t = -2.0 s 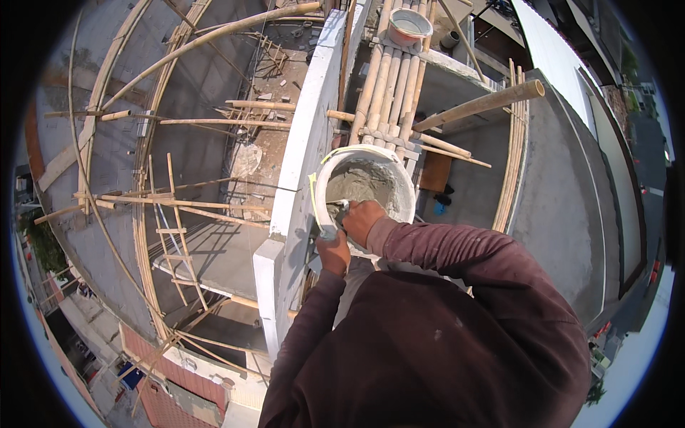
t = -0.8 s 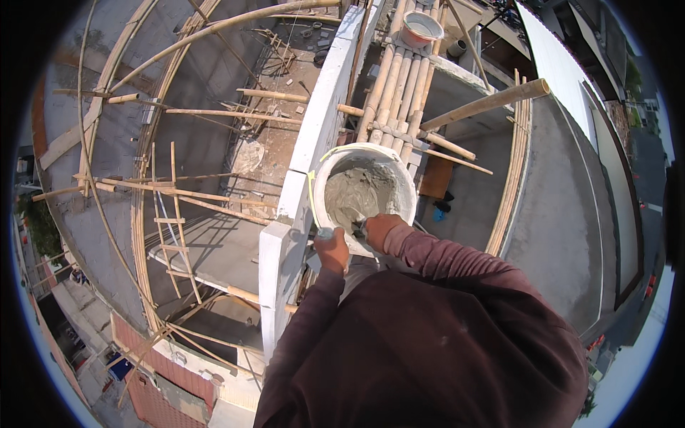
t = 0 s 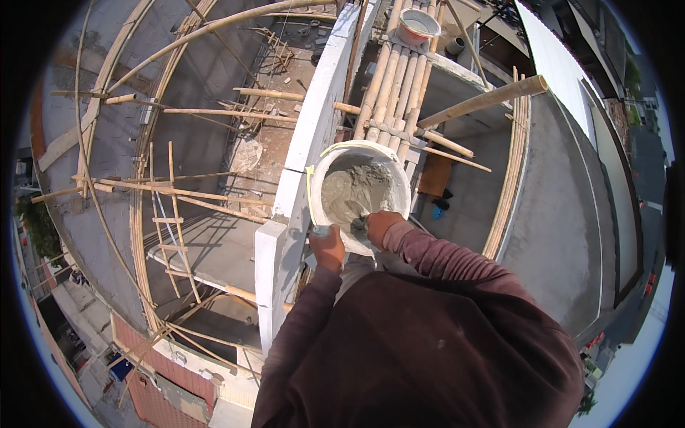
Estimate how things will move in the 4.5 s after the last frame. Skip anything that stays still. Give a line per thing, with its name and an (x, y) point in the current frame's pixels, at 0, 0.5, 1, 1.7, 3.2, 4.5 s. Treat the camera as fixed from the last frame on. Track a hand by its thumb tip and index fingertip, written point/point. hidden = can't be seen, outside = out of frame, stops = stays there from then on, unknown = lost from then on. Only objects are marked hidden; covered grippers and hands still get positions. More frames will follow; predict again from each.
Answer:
wooden-handled trowel: (358, 221) (365, 191) (359, 210) (361, 202) (358, 221) (358, 225)
right hand: (371, 223)/(374, 220) (366, 208)/(372, 205) (368, 219)/(370, 217) (367, 215)/(370, 218) (370, 223)/(374, 217) (372, 229)/(375, 223)

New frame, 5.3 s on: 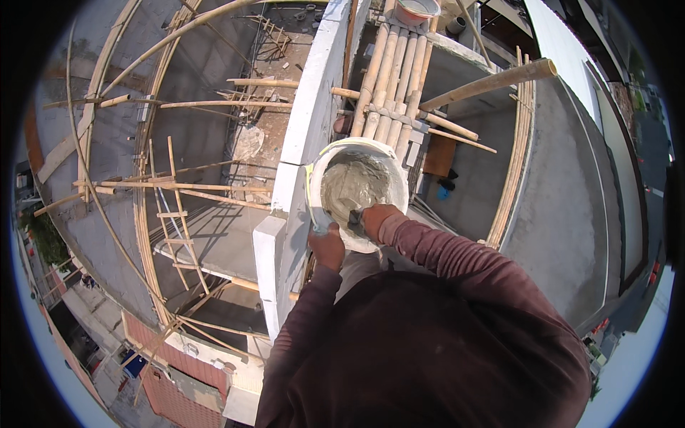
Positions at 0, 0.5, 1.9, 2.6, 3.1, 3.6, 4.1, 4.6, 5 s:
white mortar bucket: (356, 193) (360, 194) (346, 197) (352, 232) (354, 225) (353, 213) (355, 191) (353, 194) (355, 208)
wooden-handled trowel: (354, 218) (360, 213) (361, 201) (288, 190) (306, 140) (320, 113) (365, 187) (334, 169) (294, 157)
left hand: (333, 224)/(329, 222) (332, 225)/(332, 227) (330, 233)/(330, 233) (351, 265)/(352, 265) (354, 261)/(354, 260) (353, 246)/(351, 246) (354, 226)/(353, 227) (354, 231)/(352, 231) (358, 241)/(355, 240)
right hand: (369, 217)/(372, 214) (370, 217)/(371, 210) (389, 212)/(395, 203) (316, 171)/(307, 163) (330, 115)/(320, 110) (351, 101)/(343, 93) (377, 184)/(380, 178) (364, 157)/(362, 150) (320, 132)/(311, 130)

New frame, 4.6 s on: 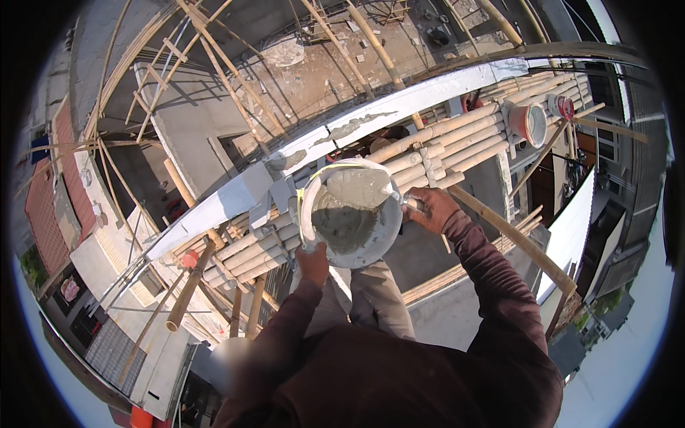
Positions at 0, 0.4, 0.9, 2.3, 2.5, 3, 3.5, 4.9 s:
white mortar bucket: (350, 214) (338, 226) (349, 215) (356, 196) (336, 211) (305, 231) (301, 233) (331, 230)
wooden-handled trowel: (367, 188) (341, 135) (429, 107) (445, 104) (437, 91) (369, 118) (418, 95) (359, 240)
left hand: (321, 245)/(318, 242) (316, 257)/(313, 251) (322, 242)/(319, 241) (319, 225)/(314, 223) (301, 240)/(296, 236) (278, 263)/(276, 261) (269, 263)/(268, 263) (293, 253)/(292, 249)
right hand: (404, 211)/(405, 200) (388, 143)/(383, 131) (460, 126)/(458, 114) (444, 134)/(430, 140) (433, 105)/(413, 105) (368, 130)/(352, 130) (406, 105)/(388, 100) (367, 265)/(373, 263)

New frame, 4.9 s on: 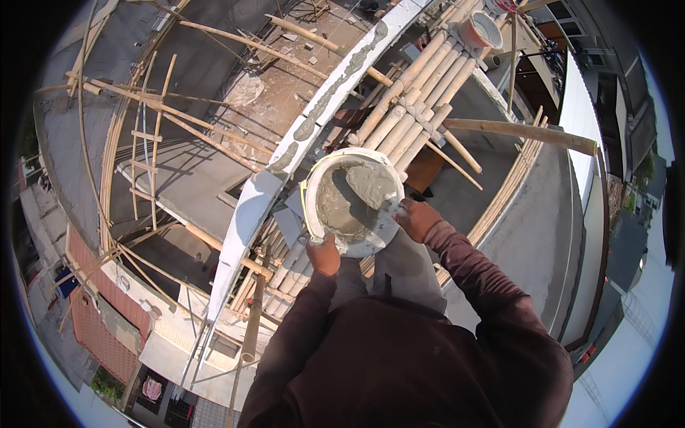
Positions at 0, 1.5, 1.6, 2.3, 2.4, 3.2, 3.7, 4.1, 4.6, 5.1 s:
white mortar bucket: (353, 201) (361, 181) (361, 182) (337, 234) (336, 235) (353, 208) (367, 171) (376, 167) (338, 217) (337, 224)
wooden-handled trowel: (379, 195) (392, 42) (389, 47) (312, 161) (307, 169) (403, 38) (417, 113) (371, 194) (330, 178) (284, 200)
left hand: (329, 237)/(327, 235) (344, 221)/(338, 222) (345, 223)/(338, 223) (327, 275)/(323, 274) (328, 273)/(323, 273) (339, 248)/(336, 248) (349, 208)/(344, 206) (354, 208)/(350, 207) (330, 251)/(327, 249) (331, 264)/(327, 257)
right hand: (396, 212)/(402, 210) (398, 57)/(396, 68) (394, 62)/(395, 72) (341, 178)/(344, 168) (337, 181)/(340, 170) (427, 55)/(426, 47) (448, 140)/(446, 132) (394, 207)/(398, 203) (359, 206)/(357, 206) (308, 262)/(311, 237)

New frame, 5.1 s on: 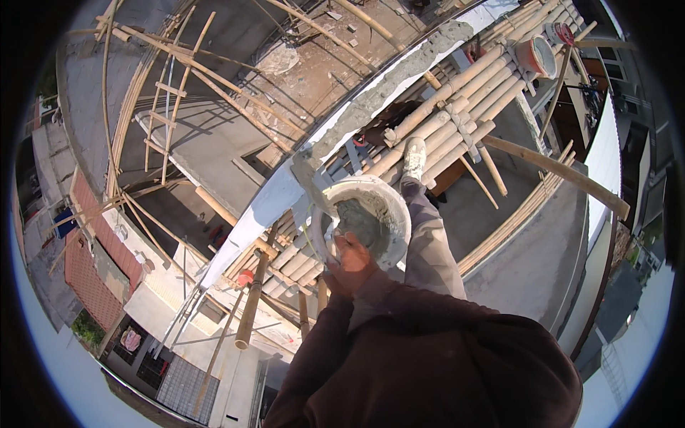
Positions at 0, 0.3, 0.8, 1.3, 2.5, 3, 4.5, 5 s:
white mortar bucket: (361, 223) (367, 214) (376, 211) (361, 217) (355, 216) (329, 245) (310, 265) (303, 265)
wooden-handled trowel: (315, 190) (375, 217) (383, 240) (380, 235) (318, 182) (310, 259) (302, 254) (294, 257)
left hand: (347, 263)/(344, 255) (348, 251)/(346, 249) (352, 247)/(353, 249) (341, 247)/(341, 246) (338, 251)/(339, 249) (347, 280)/(344, 276) (332, 269)/(331, 263) (329, 269)/(340, 265)
right hand: (328, 262)/(336, 236) (395, 264)/(399, 242) (410, 260)/(412, 259) (393, 253)/(398, 246) (334, 241)/(342, 220) (362, 274)/(367, 259) (371, 144)/(356, 137) unknown

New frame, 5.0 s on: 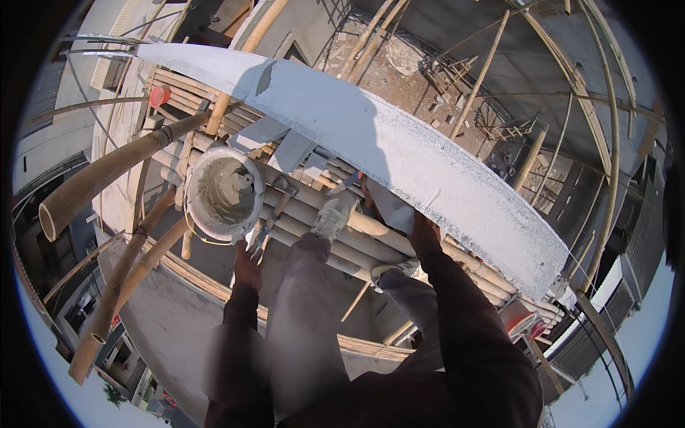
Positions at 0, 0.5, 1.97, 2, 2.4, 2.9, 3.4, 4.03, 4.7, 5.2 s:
white lightweight concrete block: (399, 212) (427, 260) (515, 412) (512, 410) outside (559, 369) (557, 293) (558, 288) (566, 281) (565, 284)
left hand: (240, 239)/(247, 241) (365, 294)/(351, 237) (488, 427)/(516, 395) (487, 427)/(515, 395) outside/(544, 395) (523, 367)/(565, 340) (531, 304)/(571, 276) (531, 295)/(572, 261) (539, 279)/(580, 255) (536, 286)/(575, 259)

